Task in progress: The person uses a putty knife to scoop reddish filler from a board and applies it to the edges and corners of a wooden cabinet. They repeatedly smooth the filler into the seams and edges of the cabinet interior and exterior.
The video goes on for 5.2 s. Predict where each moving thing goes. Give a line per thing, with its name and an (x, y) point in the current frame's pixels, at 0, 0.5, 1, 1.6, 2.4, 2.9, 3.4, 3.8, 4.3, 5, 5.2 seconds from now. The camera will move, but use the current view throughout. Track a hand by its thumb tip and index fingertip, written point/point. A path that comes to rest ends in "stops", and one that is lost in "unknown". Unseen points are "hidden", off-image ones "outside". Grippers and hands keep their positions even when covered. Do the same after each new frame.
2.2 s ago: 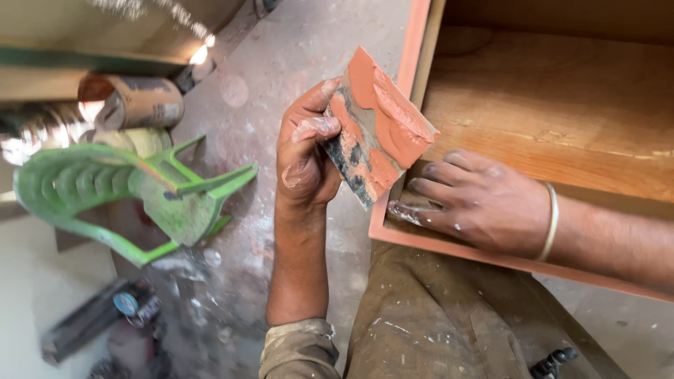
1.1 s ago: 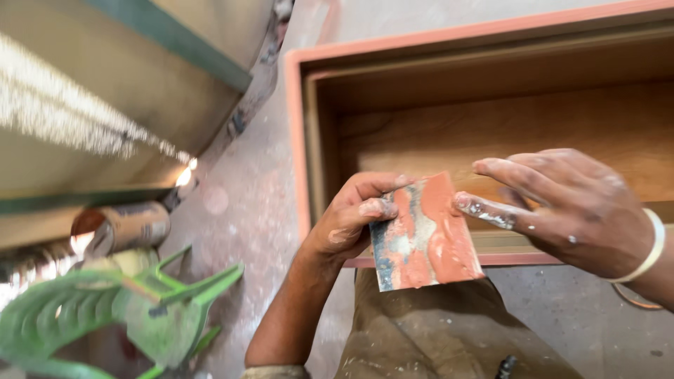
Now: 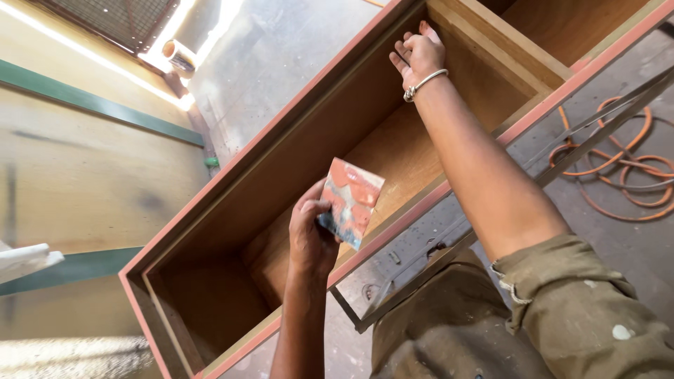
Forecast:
flat metal putty scraper smeared with reddish filler: (351, 202) (331, 225) (343, 227) (368, 239) (459, 201) (487, 141) (462, 131) (447, 126) (430, 111) (438, 122) (491, 126)
left hand: (323, 205)/(342, 177) (311, 230)/(322, 202) (324, 231)/(333, 204) (342, 236)/(356, 213) (424, 196)/(437, 178) (450, 154)/(446, 135) (431, 150)/(423, 131) (414, 147)/(409, 129) (401, 136)/(397, 118) (412, 147)/(406, 129) (452, 140)/(449, 121)
right hand: (408, 45)/(422, 22) (403, 27)/(419, 9) (407, 28)/(418, 9) (409, 65)/(399, 40) (533, 162)/(492, 164) (538, 80)/(535, 81) (538, 88)/(534, 86) (529, 80)/(528, 84) (495, 19)/(482, 31) (496, 22)/(468, 56) (507, 32)/(456, 60)

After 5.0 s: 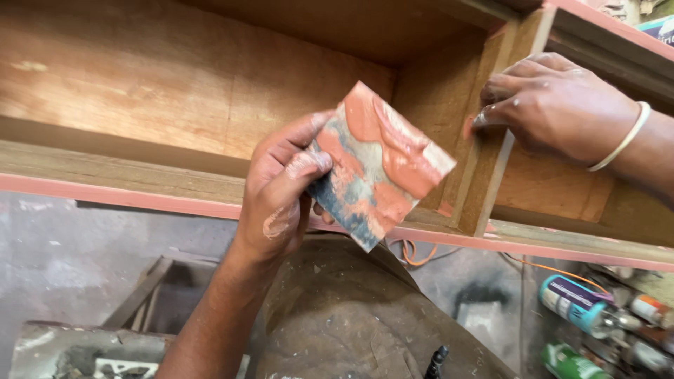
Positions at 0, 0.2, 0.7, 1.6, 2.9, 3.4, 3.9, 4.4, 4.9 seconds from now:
flat metal putty scraper smeared with reddish filler: (375, 165) (404, 228) (319, 212) (127, 156) outside outside outside outside outside
left hand: (322, 159)/(341, 122) (364, 201)/(383, 170) (294, 178)/(325, 165) (65, 121)/(155, 105) outside outside outside outside outside
right hand: (514, 135)/(462, 126) (525, 178)/(474, 147) (404, 287)/(378, 244) (447, 20)/(483, 1) outside unknown

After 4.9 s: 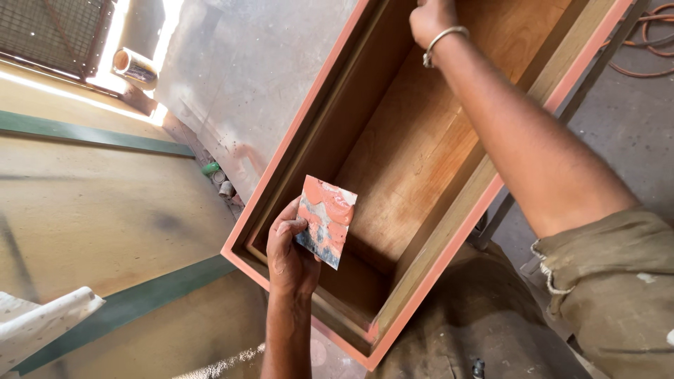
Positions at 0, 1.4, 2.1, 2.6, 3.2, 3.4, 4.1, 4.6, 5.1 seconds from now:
flat metal putty scraper smeared with reddish filler: (324, 221) (300, 247) (285, 258) (315, 308) (224, 213) (225, 202) (225, 193) (228, 190) (231, 188)
left hand: (298, 220)/(316, 191) (264, 251)/(288, 220) (258, 249)/(288, 230) (286, 284)/(315, 269) (197, 202)/(226, 183) (199, 188)/(232, 173) (199, 181)/(228, 162) (207, 178)/(233, 163) (209, 176)/(236, 165)
right hand: (416, 18)/(413, 5) (362, 111)/(356, 93) (357, 170)/(333, 148) (359, 289)/(338, 286) (302, 187)/(311, 156) (297, 193)/(310, 161) (284, 228)/(286, 211) (250, 249)/(265, 236) (278, 252)/(275, 237)

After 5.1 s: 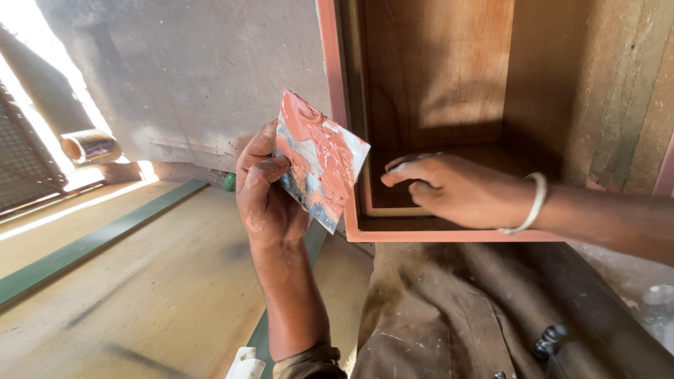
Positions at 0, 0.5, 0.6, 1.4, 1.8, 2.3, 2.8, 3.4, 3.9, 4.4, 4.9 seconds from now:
flat metal putty scraper smeared with reddish filler: (318, 159) (352, 124) (353, 119) (380, 113) (386, 113) (404, 143) (609, 273) (629, 312) (618, 351) outside outside
left hand: (279, 166)/(299, 125) (289, 133)/(312, 89) (290, 129)/(315, 84) (311, 115)/(337, 71) (320, 115)/(343, 70) (344, 147)/(357, 101) (573, 299)/(554, 261) (579, 337)/(559, 304) (564, 374)/(544, 328) (635, 341)/(605, 295) (635, 340)/(610, 287)
right hand: (419, 195)/(394, 183) (455, 199)/(420, 198) (455, 198)/(418, 198) (511, 207)/(490, 191) (528, 214)/(484, 199) (571, 111)/(505, 91) outside outside outside outside outside

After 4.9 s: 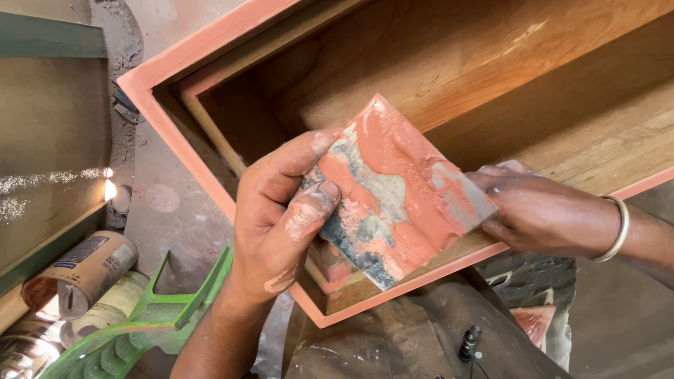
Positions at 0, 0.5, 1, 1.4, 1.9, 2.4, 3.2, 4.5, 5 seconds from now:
flat metal putty scraper smeared with reddish filler: (394, 193) (412, 210) (471, 197) (552, 189) (603, 107) (630, 72) (639, 72) outside outside
left hand: (326, 192)/(348, 141) (353, 210)/(363, 162) (428, 185)/(442, 148) (513, 171)/(517, 138) (556, 100)/(552, 65) (589, 56)/(581, 32) (608, 49)/(591, 40) outside outside
right hand: (486, 224)/(459, 214) (593, 167)/(536, 153) (647, 145)/(579, 119) outside/(666, 206) outside outside/(659, 132) outside outside outside

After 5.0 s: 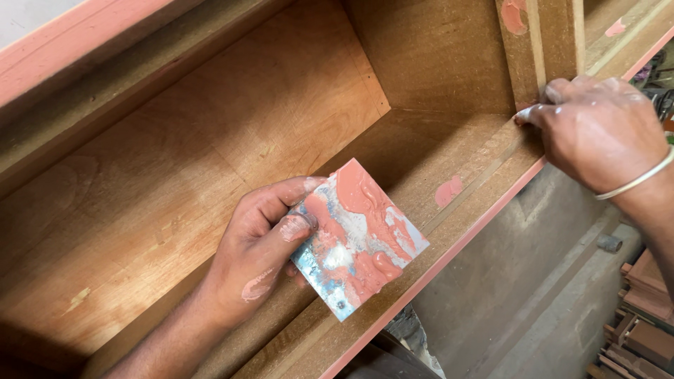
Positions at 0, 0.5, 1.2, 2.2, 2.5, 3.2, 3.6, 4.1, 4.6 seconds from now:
flat metal putty scraper smeared with reddish filler: (353, 238) (390, 286) (365, 260) outside outside outside outside (6, 347) hidden
left hand: (310, 219)/(339, 192) (336, 259)/(367, 227) (318, 256)/(331, 204) outside outside outside outside outside/(6, 318) outside
right hand: (539, 126)/(548, 122) (527, 190)/(499, 147) (401, 202)/(370, 162) outside outside outside (35, 372)/(57, 346) (81, 354)/(76, 347) (59, 321)/(72, 296)

